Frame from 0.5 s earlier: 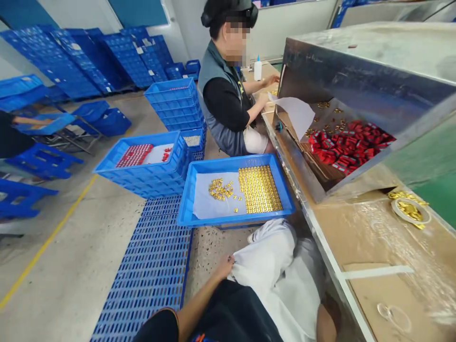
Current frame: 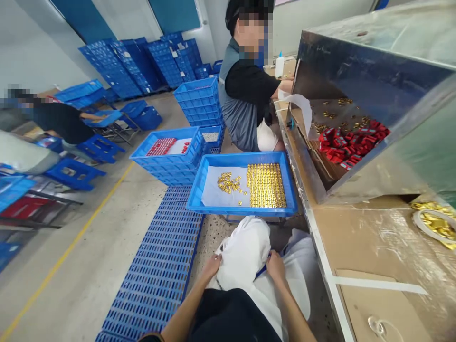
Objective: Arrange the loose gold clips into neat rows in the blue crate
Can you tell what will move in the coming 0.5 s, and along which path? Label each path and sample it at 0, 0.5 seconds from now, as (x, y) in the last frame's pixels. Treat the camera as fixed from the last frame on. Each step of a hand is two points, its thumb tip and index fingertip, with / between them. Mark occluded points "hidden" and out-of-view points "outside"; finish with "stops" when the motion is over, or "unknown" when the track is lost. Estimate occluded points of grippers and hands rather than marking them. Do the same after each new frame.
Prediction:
blue plastic stool: (262, 270) (245, 260)
right hand: (269, 257)/(264, 254) (245, 274)/(243, 254)

